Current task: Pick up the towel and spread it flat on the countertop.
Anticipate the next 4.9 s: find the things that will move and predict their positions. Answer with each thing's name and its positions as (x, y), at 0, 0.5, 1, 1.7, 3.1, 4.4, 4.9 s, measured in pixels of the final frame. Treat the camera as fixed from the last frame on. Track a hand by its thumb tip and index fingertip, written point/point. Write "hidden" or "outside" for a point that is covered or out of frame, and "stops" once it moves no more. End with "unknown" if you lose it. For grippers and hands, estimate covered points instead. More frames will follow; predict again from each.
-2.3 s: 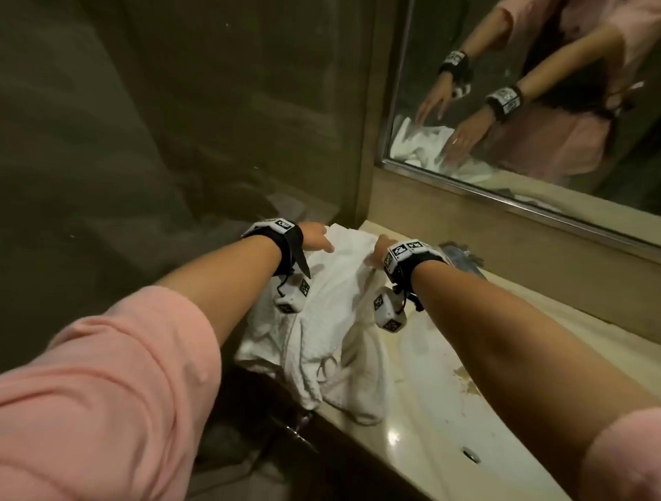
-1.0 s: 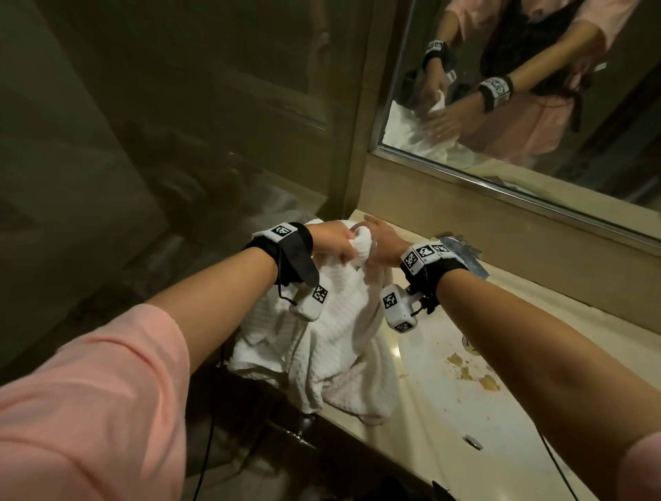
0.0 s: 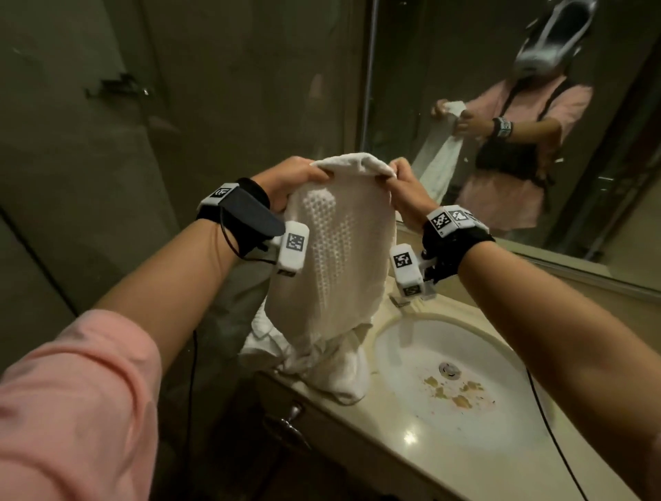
white textured towel: (333, 258) (422, 288) (535, 376) outside outside outside outside
left hand: (328, 183)/(335, 182) (377, 241)/(364, 231) (493, 290)/(504, 286) (607, 215)/(621, 223) (507, 265)/(504, 255) (467, 304)/(468, 272) (403, 329)/(407, 312)
right hand: (378, 181)/(390, 176) (467, 75)/(476, 76) outside/(658, 119) outside unknown

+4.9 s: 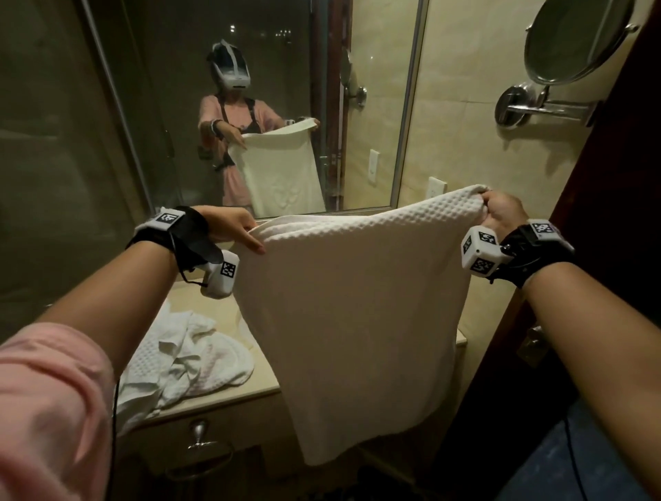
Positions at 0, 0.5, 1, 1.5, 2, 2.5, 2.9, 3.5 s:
white textured towel: (356, 320) (355, 303) (358, 293) (354, 296) (356, 304) (356, 308) (355, 311) (351, 315)
left hand: (269, 257)/(263, 255) (276, 218)/(275, 219) (286, 204)/(285, 202) (285, 225)/(283, 228) (288, 253)/(283, 259) (283, 263)/(282, 267) (274, 268)/(272, 272) (291, 273)/(286, 279)
right hand: (477, 206)/(465, 195) (476, 190)/(476, 182) (430, 192)/(428, 181) (397, 216)/(390, 209) (387, 239)/(383, 233) (387, 253)/(387, 246) (381, 255)/(379, 257) (390, 265)/(384, 266)

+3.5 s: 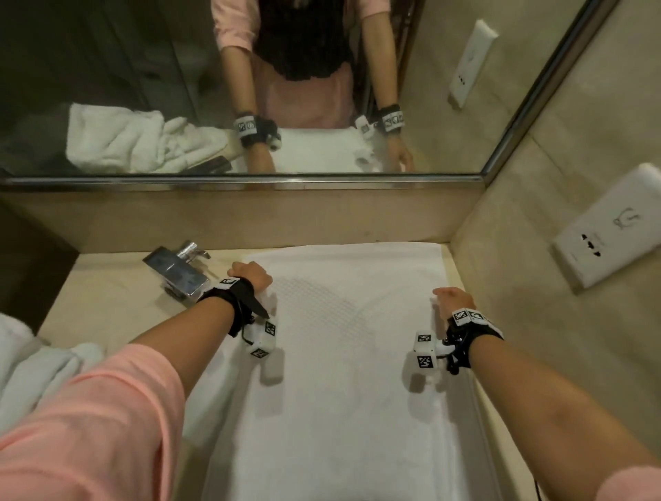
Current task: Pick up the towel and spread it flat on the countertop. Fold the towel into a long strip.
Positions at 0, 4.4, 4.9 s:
white textured towel: (351, 382) (355, 400) (356, 399)
left hand: (267, 278)/(260, 283) (264, 280)/(261, 276) (261, 270)/(255, 265)
right hand: (444, 297)/(432, 292) (434, 281)/(438, 281) unknown

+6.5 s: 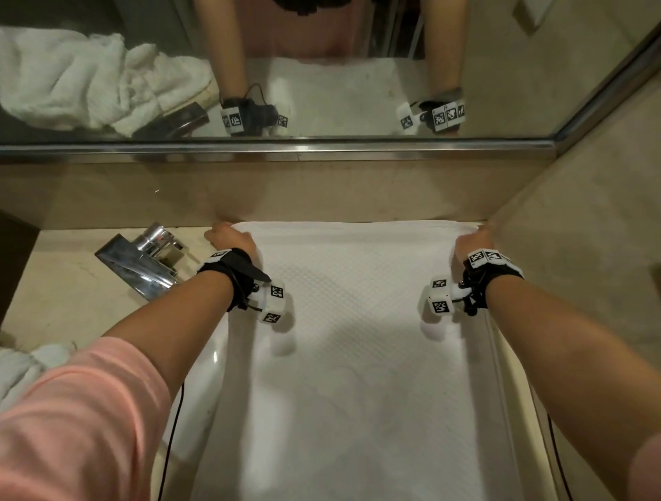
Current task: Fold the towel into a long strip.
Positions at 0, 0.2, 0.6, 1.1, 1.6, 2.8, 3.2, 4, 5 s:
white textured towel: (359, 377) (359, 380) (355, 392) (355, 392) (355, 392) (355, 392) (353, 383) (352, 380) (373, 370)
right hand: (462, 239)/(478, 232) (451, 243)/(470, 230) (462, 268)/(472, 252) (474, 321)/(474, 311) (476, 389)/(496, 378) outside outside outside outside

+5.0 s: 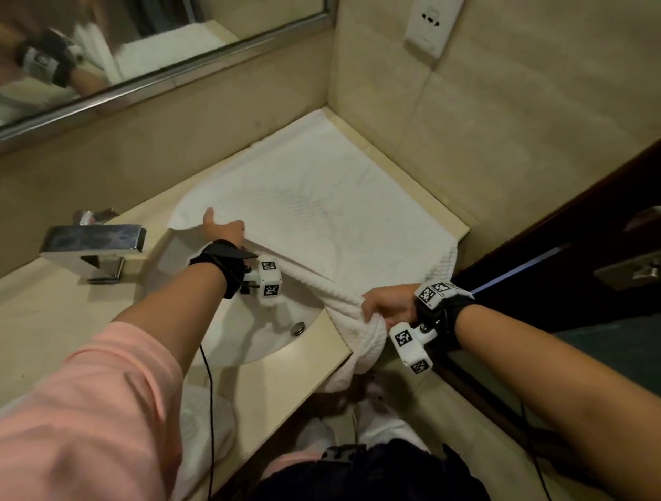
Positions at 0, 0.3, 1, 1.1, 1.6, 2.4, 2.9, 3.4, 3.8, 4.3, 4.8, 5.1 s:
white textured towel: (325, 227) (336, 225) (362, 228) (362, 229) (351, 229) (350, 234) (355, 230) (356, 223) (356, 229) (354, 230) stops
left hand: (219, 203)/(230, 224) (265, 174)/(234, 155) (363, 165)/(343, 147) (357, 172)/(342, 158) (312, 188)/(301, 183) (255, 163)/(256, 148) (266, 164)/(257, 152) (267, 140)/(258, 143) (253, 147)/(247, 146) (251, 154)/(249, 151) (247, 142)/(238, 152) (246, 151)/(239, 154)
right hand: (365, 328)/(350, 326) (390, 311)/(383, 295) (467, 249)/(471, 243) (457, 244)/(459, 237) (413, 214)/(412, 213) (334, 155)/(327, 145) (330, 153)/(323, 149) (334, 104)/(339, 113) (327, 118)/(329, 126) (320, 119)/(322, 122) (308, 105)/(313, 108) (312, 114)/(316, 118)

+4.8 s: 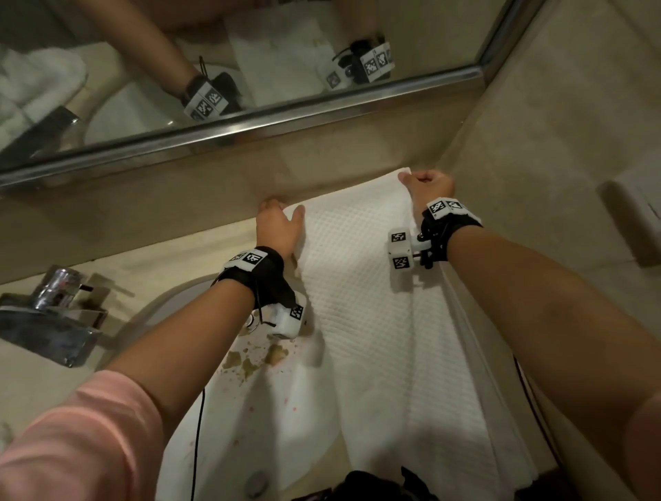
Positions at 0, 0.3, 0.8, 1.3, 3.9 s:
white textured towel: (393, 336) (391, 339) (394, 338) (395, 332) (407, 373)
left hand: (297, 206)/(284, 211) (293, 213)/(286, 212) (284, 214)/(283, 215) (279, 210)/(279, 213) (338, 367)/(338, 389)
right hand: (401, 174)/(406, 178) (402, 183)/(406, 190) (406, 187)/(405, 186) (405, 181)/(401, 186) (494, 385)/(491, 380)

